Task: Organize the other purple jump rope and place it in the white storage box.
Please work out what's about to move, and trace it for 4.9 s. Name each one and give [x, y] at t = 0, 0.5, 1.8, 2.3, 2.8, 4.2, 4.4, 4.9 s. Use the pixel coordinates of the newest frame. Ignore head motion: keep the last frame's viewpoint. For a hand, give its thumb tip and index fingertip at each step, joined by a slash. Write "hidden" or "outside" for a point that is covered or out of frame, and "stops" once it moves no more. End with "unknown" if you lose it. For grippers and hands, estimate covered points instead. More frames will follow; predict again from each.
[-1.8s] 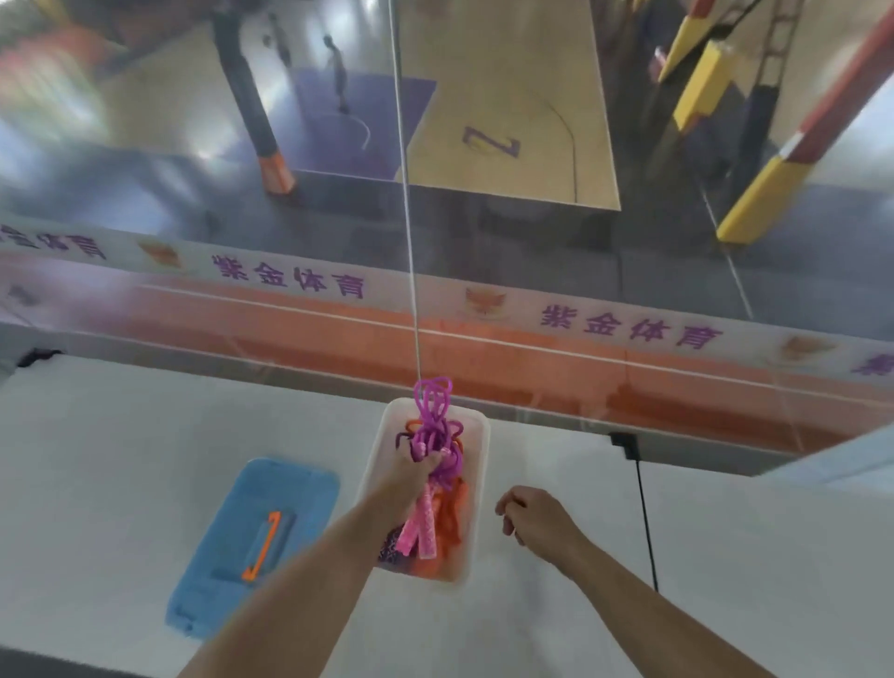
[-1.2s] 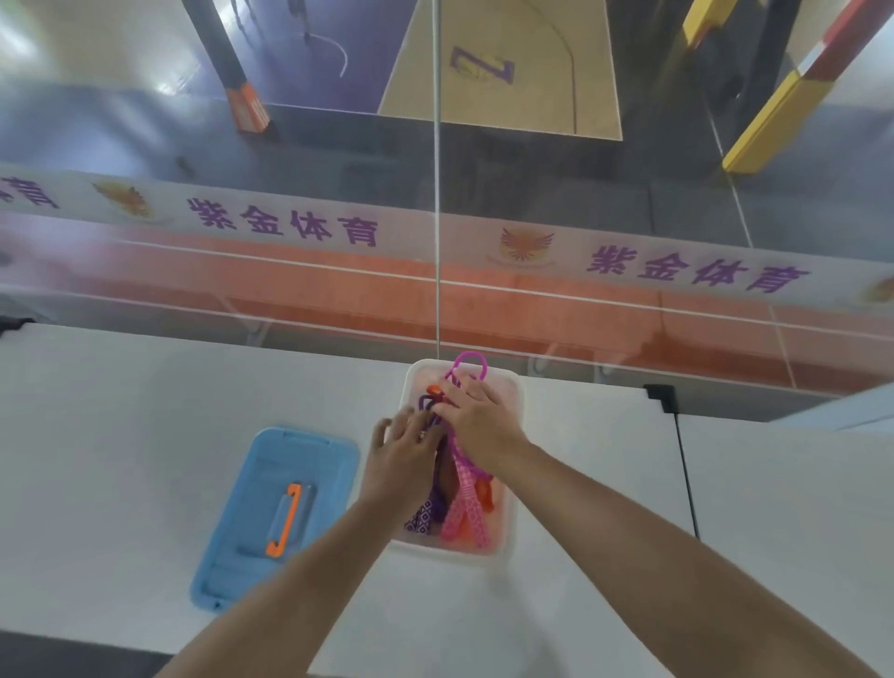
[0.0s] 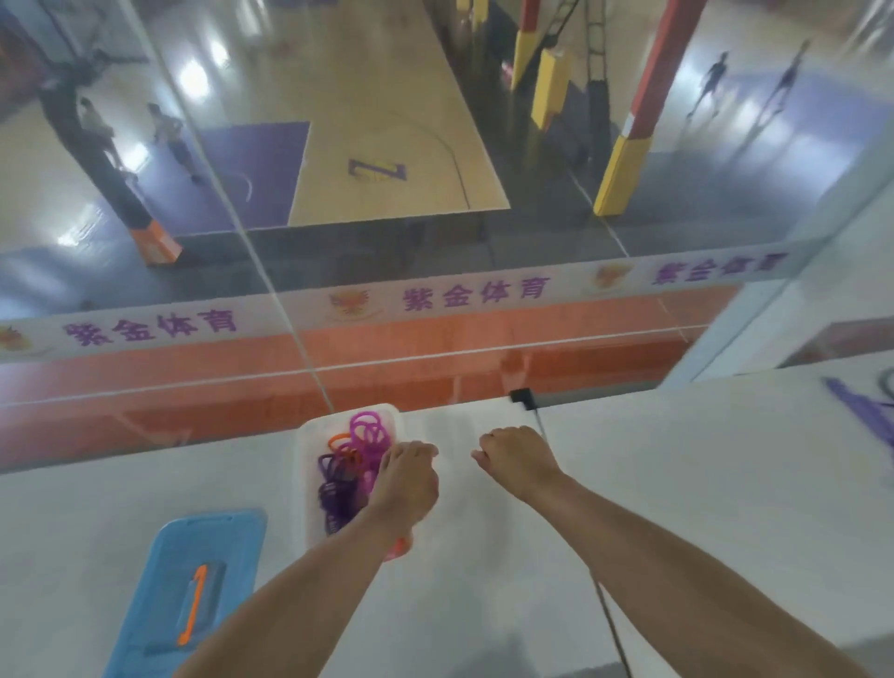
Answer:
purple jump rope with patterned handles: [866, 408] [866, 408] [858, 459] outside outside [883, 447] [870, 446] [878, 443]
left hand: [424, 467]/[434, 449] outside/[884, 541] outside outside outside outside outside outside
right hand: [477, 447]/[492, 453] outside outside outside outside outside outside outside

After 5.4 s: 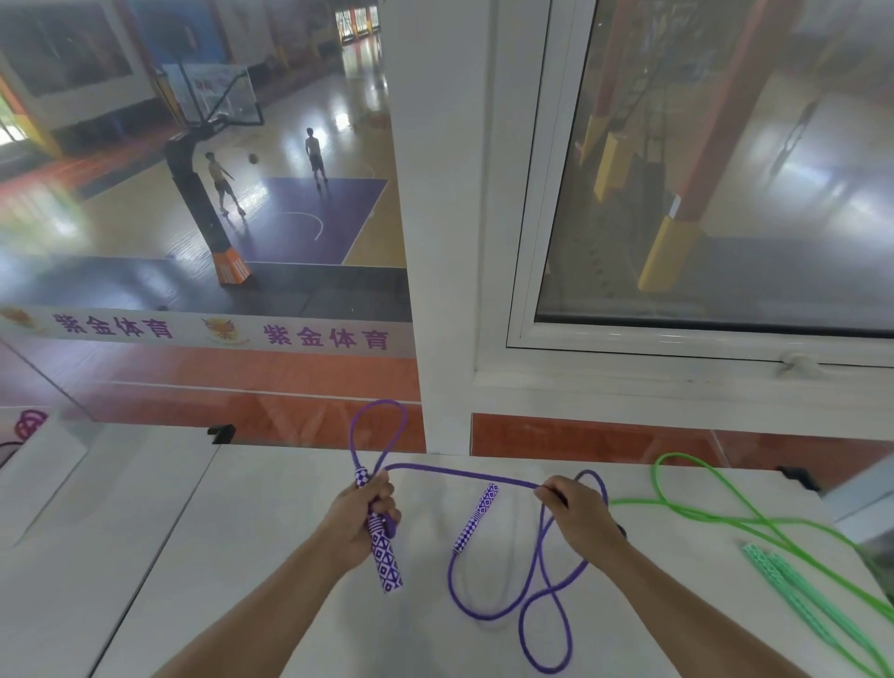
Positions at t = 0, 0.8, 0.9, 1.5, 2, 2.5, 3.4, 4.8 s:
purple jump rope with patterned handles: [482, 531] [462, 535] [464, 533] [446, 532] [421, 510] [456, 520] [402, 493] [442, 499]
left hand: [388, 477]/[385, 485] [459, 499]/[469, 509] [455, 497]/[466, 506] [444, 478]/[459, 488] [384, 442]/[391, 455] [456, 484]/[465, 501] [392, 452]/[394, 463] [451, 482]/[454, 505]
right hand: [539, 489]/[544, 507] [461, 497]/[461, 522] [459, 500]/[460, 528] [468, 507]/[459, 530] [478, 516]/[479, 542] [475, 477]/[470, 495] [505, 486]/[497, 503] [487, 483]/[481, 501]

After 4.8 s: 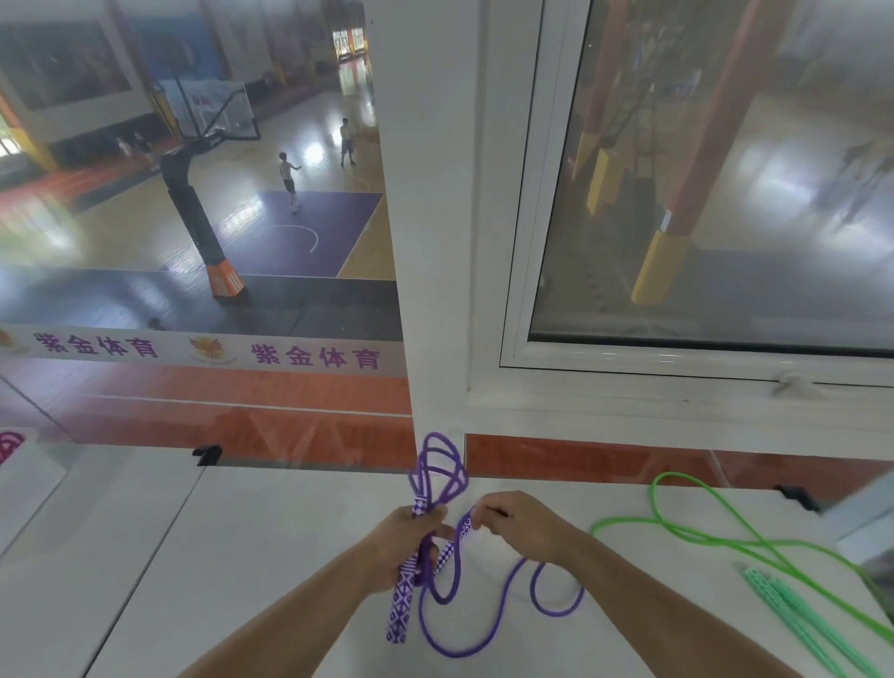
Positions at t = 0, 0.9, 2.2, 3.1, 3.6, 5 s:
purple jump rope with patterned handles: [433, 528] [358, 501] [376, 499] [376, 521] [387, 509] [403, 504]
left hand: [442, 510]/[446, 534] [361, 477]/[362, 482] [389, 474]/[388, 486] [394, 520]/[382, 527] [410, 497]/[405, 506] [418, 487]/[423, 490]
right hand: [479, 512]/[474, 531] [546, 486]/[541, 499] [478, 536]/[477, 552] [527, 490]/[542, 509] [478, 511]/[471, 524] [447, 532]/[451, 559]

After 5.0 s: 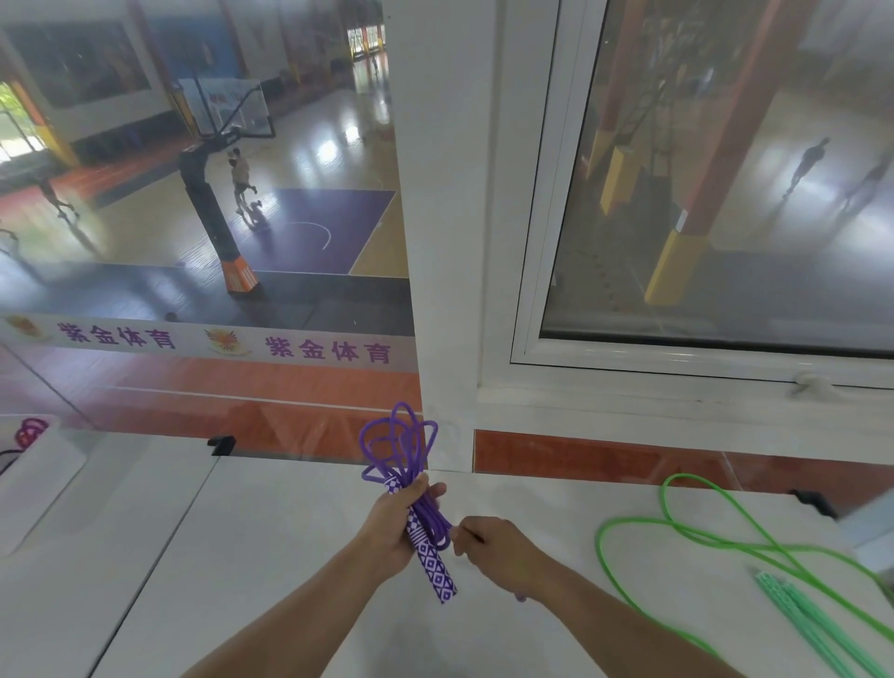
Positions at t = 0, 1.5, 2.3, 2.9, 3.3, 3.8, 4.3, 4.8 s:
purple jump rope with patterned handles: [412, 496] [431, 511] [451, 540] [454, 525] [464, 495] [449, 494] [476, 472] [456, 486]
left hand: [428, 480]/[432, 483] [449, 527]/[431, 526] [422, 557]/[417, 552] [448, 564]/[434, 558] [476, 520]/[468, 517] [414, 501]/[418, 497] [473, 491]/[475, 486] [430, 493]/[432, 480]
right hand: [456, 524]/[459, 552] [460, 520]/[462, 461] [456, 512]/[464, 510] [480, 515]/[475, 524] [456, 503]/[465, 521] [471, 510]/[484, 516] [484, 496]/[471, 480] [459, 507]/[472, 512]

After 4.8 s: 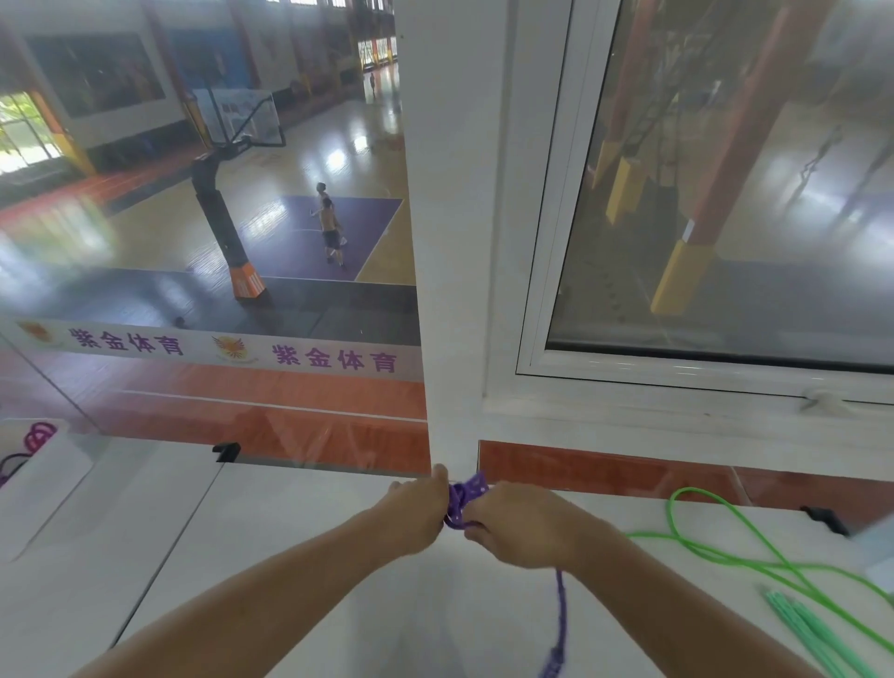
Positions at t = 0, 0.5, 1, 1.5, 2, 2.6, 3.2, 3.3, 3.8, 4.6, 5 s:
purple jump rope with patterned handles: [461, 499] [488, 483] [452, 483] [464, 469] [468, 569] [452, 480] [457, 486] [458, 487] [461, 489] [465, 506] [473, 509]
left hand: [434, 505]/[436, 492] [478, 497]/[467, 494] [411, 491]/[415, 483] [463, 484]/[461, 487] [440, 553]/[442, 545] [458, 506]/[458, 511] [464, 524]/[460, 519] [463, 526]/[459, 523] [462, 528]/[462, 531] [455, 562]/[453, 556] [467, 563]/[462, 547]
right hand: [463, 520]/[476, 526] [500, 486]/[497, 491] [473, 538]/[493, 547] [491, 486]/[490, 502] [473, 528]/[475, 511] [483, 533]/[484, 539] [473, 538]/[467, 543] [474, 540]/[467, 546] [467, 533]/[456, 540] [484, 519]/[480, 532] [480, 519]/[466, 529]

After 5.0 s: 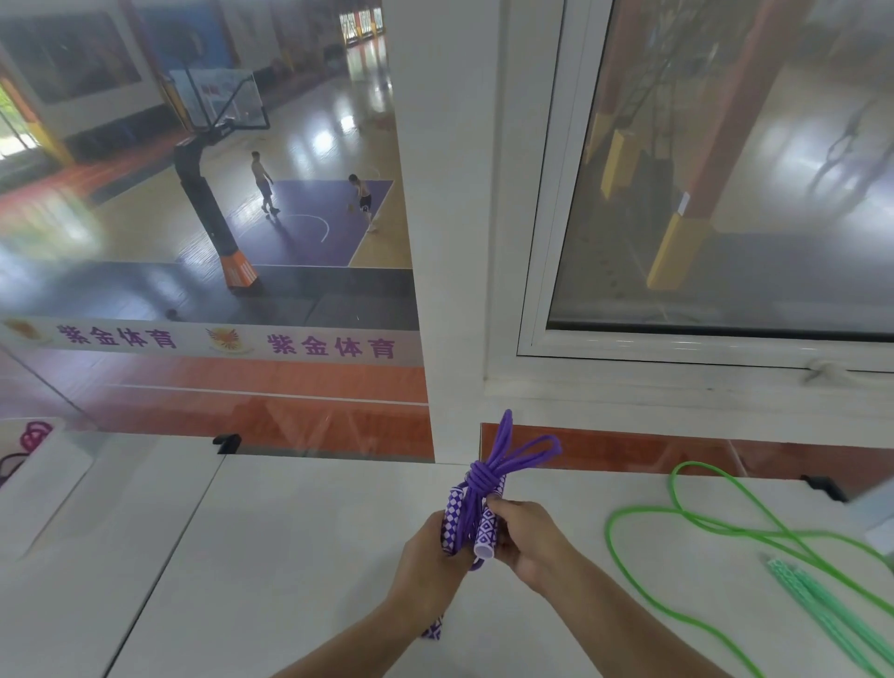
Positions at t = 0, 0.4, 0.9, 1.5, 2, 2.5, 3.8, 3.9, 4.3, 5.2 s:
purple jump rope with patterned handles: [479, 492] [494, 497] [495, 505] [494, 513] [498, 510] [496, 513] [522, 513] [523, 512] [516, 521] [523, 534]
left hand: [475, 546]/[469, 530] [475, 557]/[471, 526] [472, 547]/[474, 545] [475, 584]/[472, 568] [484, 580]/[474, 571] [488, 556]/[488, 564] [511, 572]/[517, 567] [513, 573]/[520, 566] [509, 569]/[502, 569] [500, 593]/[506, 593]
right hand: [486, 502]/[473, 513] [491, 521]/[484, 530] [494, 540]/[492, 532] [498, 523]/[491, 519] [508, 519]/[506, 527] [510, 517]/[509, 533] [546, 515]/[534, 537] [551, 515]/[539, 536] [521, 535]/[521, 537] [515, 555]/[523, 551]

